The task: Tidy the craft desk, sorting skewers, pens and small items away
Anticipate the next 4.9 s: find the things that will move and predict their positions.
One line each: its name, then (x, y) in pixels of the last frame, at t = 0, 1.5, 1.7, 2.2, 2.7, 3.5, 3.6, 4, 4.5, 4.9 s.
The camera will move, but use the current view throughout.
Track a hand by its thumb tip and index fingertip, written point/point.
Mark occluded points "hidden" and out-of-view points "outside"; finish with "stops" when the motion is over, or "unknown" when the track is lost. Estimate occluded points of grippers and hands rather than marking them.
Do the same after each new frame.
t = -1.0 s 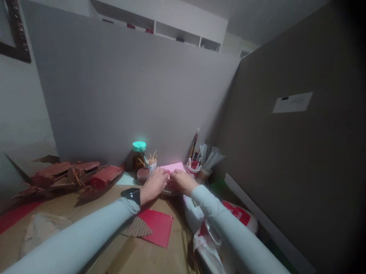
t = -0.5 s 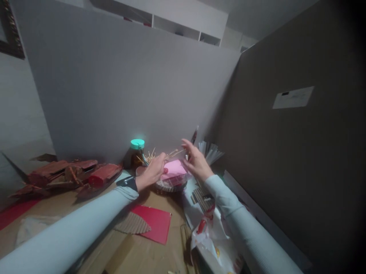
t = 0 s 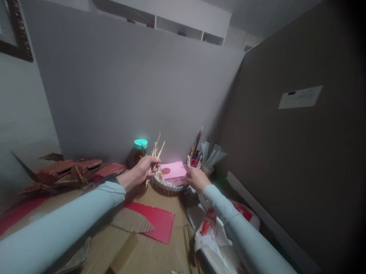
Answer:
bunch of wooden skewers: (154, 160) (151, 155) (148, 152) (147, 150) (147, 151) (146, 150) stops
clear plastic box with pink paper and red ornament: (173, 172) (173, 152) (172, 147) (169, 149) stops
white pen: hidden (175, 174) (175, 174) hidden hidden (180, 166) (184, 161) (196, 161) hidden hidden
left hand: (162, 156)/(162, 161) (162, 152)/(163, 157) (160, 147)/(161, 152) (158, 146)/(159, 150) stops
right hand: (184, 178)/(186, 177) (194, 159)/(195, 158) (177, 174)/(179, 173) (172, 181)/(173, 174) (169, 182)/(172, 178) (178, 172)/(181, 171) (183, 169)/(186, 168) (200, 163)/(202, 161) (193, 164)/(193, 158) (170, 189)/(173, 187)

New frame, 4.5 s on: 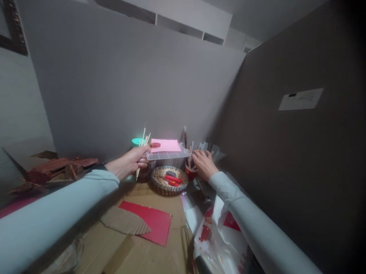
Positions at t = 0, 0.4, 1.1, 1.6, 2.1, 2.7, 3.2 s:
bunch of wooden skewers: (142, 148) (144, 148) (141, 145) (140, 145) (126, 132) (92, 127) (85, 163)
clear plastic box with pink paper and red ornament: (166, 149) (168, 149) (166, 148) (166, 147) (160, 134) (142, 138) (114, 204)
round woven basket: (169, 180) (167, 179) (168, 179) (168, 179) (155, 182) (125, 192) (122, 207)
left hand: (153, 146)/(154, 151) (156, 146)/(156, 151) (153, 142)/(154, 147) (153, 142)/(154, 147) (141, 131)/(140, 135) (113, 138)/(116, 133) (97, 180)/(96, 184)
right hand: (192, 165)/(191, 158) (168, 189)/(171, 188) (167, 201)/(170, 201) (167, 201)/(170, 201) (161, 208)/(160, 210) (150, 227)/(143, 219) (144, 242)/(139, 243)

